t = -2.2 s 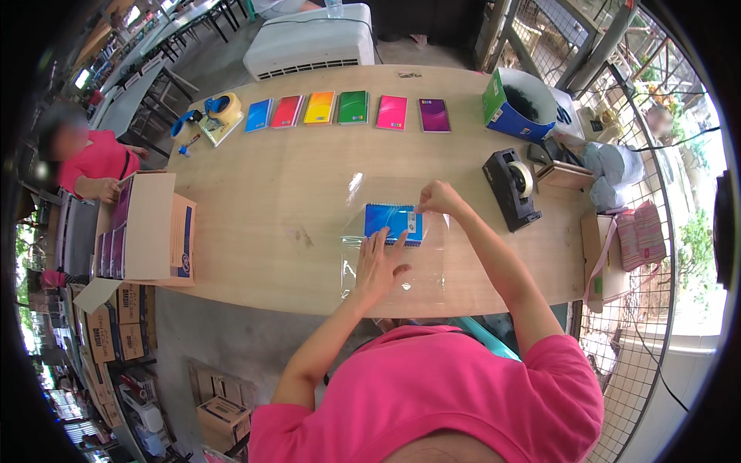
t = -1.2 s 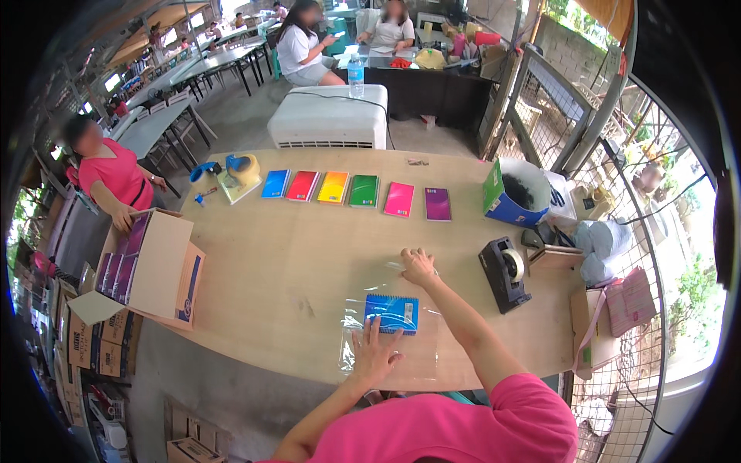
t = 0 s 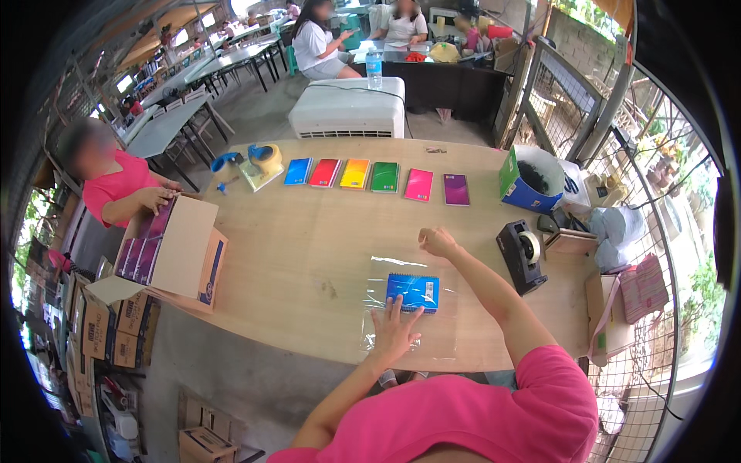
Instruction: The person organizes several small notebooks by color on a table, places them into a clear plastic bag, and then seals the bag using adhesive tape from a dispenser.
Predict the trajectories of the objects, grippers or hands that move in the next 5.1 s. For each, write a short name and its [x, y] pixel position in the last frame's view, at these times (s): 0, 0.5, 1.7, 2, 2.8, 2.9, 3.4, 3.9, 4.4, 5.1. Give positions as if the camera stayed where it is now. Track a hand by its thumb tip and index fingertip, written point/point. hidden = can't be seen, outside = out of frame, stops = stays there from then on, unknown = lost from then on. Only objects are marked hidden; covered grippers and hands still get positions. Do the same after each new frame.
clear plastic sheet: [410, 280] [418, 282] [410, 288] [409, 292] [417, 294] [416, 294] [411, 294] [420, 295] stops
left hand: [419, 335]/[424, 307] [420, 336]/[426, 307] [418, 318]/[413, 290] [424, 325]/[425, 295] [427, 317]/[414, 285] [424, 315]/[412, 285] [360, 235]/[355, 224] [401, 304]/[404, 289] [412, 314]/[429, 295] unknown
right hand: [421, 249]/[425, 244] [423, 251]/[424, 247] [422, 264]/[420, 264] [418, 280]/[413, 279] [410, 297]/[409, 292] [410, 300]/[407, 291] [412, 311]/[406, 291] [422, 317]/[422, 302] [418, 316]/[432, 292] [542, 268]/[541, 273]

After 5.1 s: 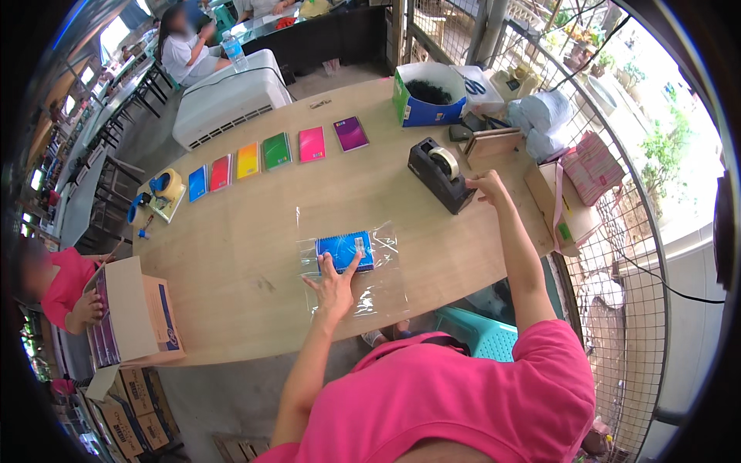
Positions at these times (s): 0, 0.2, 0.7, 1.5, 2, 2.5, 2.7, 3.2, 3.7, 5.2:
stack of spiral notebooks: [345, 253] [344, 253] [345, 256] [348, 252] [363, 259] [363, 257] [365, 257] [361, 257] [364, 256] [372, 254]
clear plastic sheet: [347, 253] [346, 253] [344, 256] [346, 246] [361, 257] [364, 256] [366, 256] [363, 256] [364, 253] [373, 256]
right hand: [470, 178]/[472, 183] [476, 195]/[476, 199] [348, 257]/[323, 215] [355, 265]/[352, 222] [398, 250]/[377, 237] [374, 247]/[371, 242] [367, 251]/[355, 241] [367, 251]/[351, 209] [368, 236]/[355, 218] [377, 259]/[387, 271]

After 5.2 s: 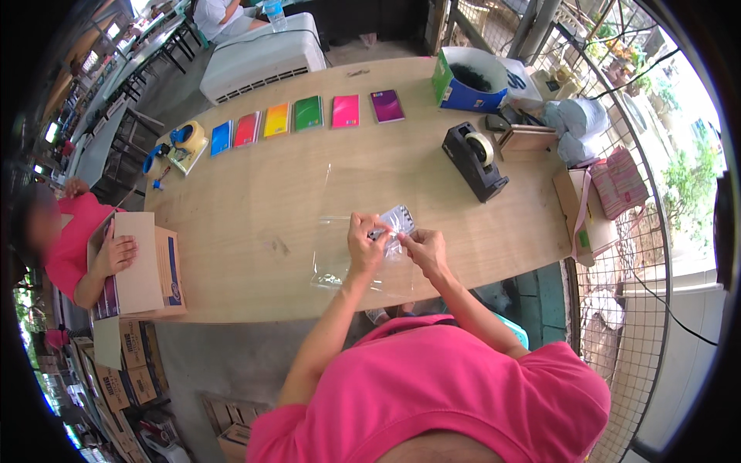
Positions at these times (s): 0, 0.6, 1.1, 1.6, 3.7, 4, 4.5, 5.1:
stack of spiral notebooks: [395, 227] [380, 229] [382, 235] [379, 234] [391, 228] stops
clear plastic sheet: [395, 229] [381, 228] [381, 231] [378, 232] [391, 228] stops
left hand: [392, 233]/[383, 219] [387, 250]/[358, 211] [357, 242]/[349, 197] [389, 244]/[355, 223] [396, 234]/[384, 225] [394, 229]/[374, 203] [388, 233]/[388, 223] [390, 229]/[388, 227]
right hand: [399, 233]/[406, 246] [385, 245]/[392, 206] [423, 213]/[426, 186] [390, 222]/[402, 173] [401, 200]/[401, 176] [396, 224]/[392, 218] [430, 231]/[426, 211] [507, 191]/[505, 198]

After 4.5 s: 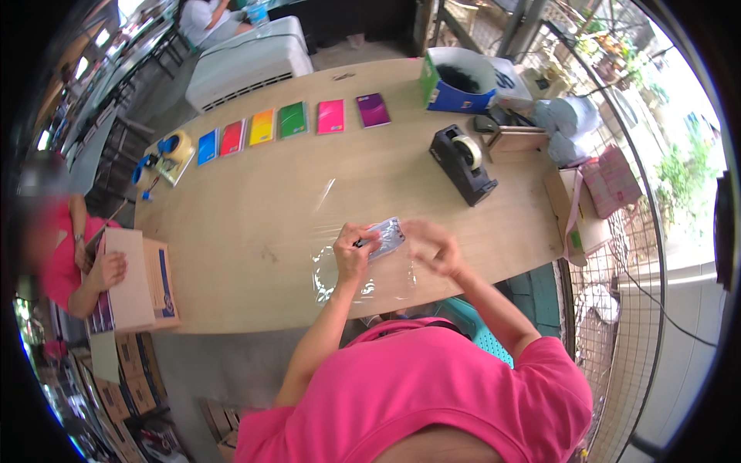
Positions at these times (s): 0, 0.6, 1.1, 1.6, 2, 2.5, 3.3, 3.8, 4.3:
stack of spiral notebooks: [382, 238] [381, 236] [390, 237] [363, 233] [231, 251] [224, 260] [224, 260] hidden hidden
clear plastic sheet: [382, 238] [381, 236] [390, 237] [363, 233] [231, 251] [224, 260] [224, 260] hidden hidden
clear plastic sheet: [364, 259] [364, 259] [364, 259] [361, 265] [362, 258] [349, 254] stops
blue spiral notebook: [207, 147] [207, 147] [207, 147] [207, 147] [207, 147] [207, 147] [223, 150] [205, 169] [242, 160]
red spiral notebook: [232, 138] [232, 138] [232, 138] [232, 138] [232, 138] [232, 138] [232, 138] [233, 136] [229, 162]
left hand: [379, 243]/[378, 233] [381, 239]/[378, 237] [386, 244]/[385, 243] [362, 251]/[351, 212] [252, 275]/[236, 251] [327, 329]/[337, 309] [217, 151]/[206, 154] [202, 165]/[202, 165] [223, 165]/[231, 159]
right hand: [421, 241]/[417, 221] [500, 196]/[498, 203] [397, 238]/[404, 254] [393, 273]/[398, 246] [398, 280]/[397, 245] [415, 310]/[394, 282] [268, 148]/[267, 135] [239, 134]/[248, 125] [262, 125]/[280, 110]

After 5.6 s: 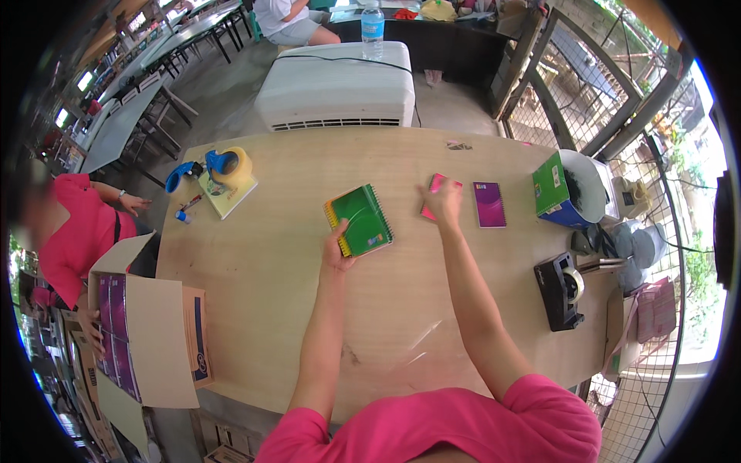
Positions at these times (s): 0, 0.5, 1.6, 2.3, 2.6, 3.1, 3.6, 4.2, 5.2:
blue spiral notebook: hidden hidden hidden [481, 364] [452, 353] [447, 364] [447, 358] [442, 343] [440, 351]
yellow spiral notebook: [350, 220] [380, 231] hidden hidden hidden hidden hidden hidden hidden
green spiral notebook: [362, 221] [385, 236] hidden hidden hidden hidden hidden hidden hidden
pink spiral notebook: [440, 198] [424, 232] hidden hidden hidden hidden hidden hidden hidden
purple spiral notebook: [490, 205] [490, 205] [442, 323] hidden hidden hidden hidden hidden hidden
left hand: [339, 221]/[354, 212] [370, 227]/[383, 222] [441, 354]/[447, 315] [420, 395]/[430, 344] [450, 384]/[426, 314] [455, 371]/[436, 331] [449, 356]/[431, 330] [402, 381]/[387, 331] [398, 387]/[395, 387]
right hand: [415, 192]/[441, 185] [422, 222]/[412, 213] [497, 296]/[460, 305] [478, 373]/[497, 341] [449, 375]/[476, 315] [444, 383]/[464, 326] [442, 372]/[465, 330] [425, 356]/[433, 323] [463, 390]/[463, 382]

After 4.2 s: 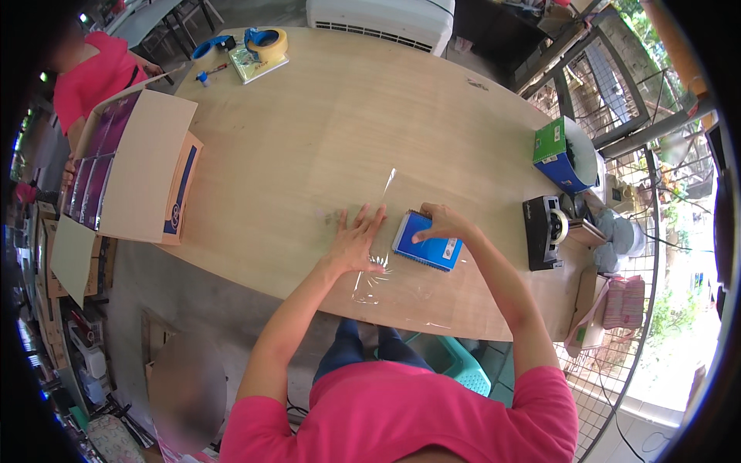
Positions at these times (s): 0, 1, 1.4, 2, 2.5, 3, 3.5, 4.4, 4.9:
clear plastic sheet: [415, 251] [423, 243] [431, 231] [420, 229] [417, 228] [418, 243] [425, 244] [436, 242] [423, 242]
left hand: [381, 271]/[382, 205] [378, 271]/[376, 268] [428, 287]/[442, 266] [429, 286]/[443, 255] [427, 292]/[441, 258] [430, 286]/[443, 255] [435, 262]/[434, 238] [382, 230]/[383, 212] [412, 260]/[421, 240]
right hand: [412, 244]/[422, 219] [442, 295]/[445, 282] [474, 241]/[476, 247] [424, 203]/[426, 219] [431, 202]/[433, 195] [433, 225]/[428, 224] [434, 244]/[430, 242] [437, 265]/[437, 241] [534, 248]/[538, 243]

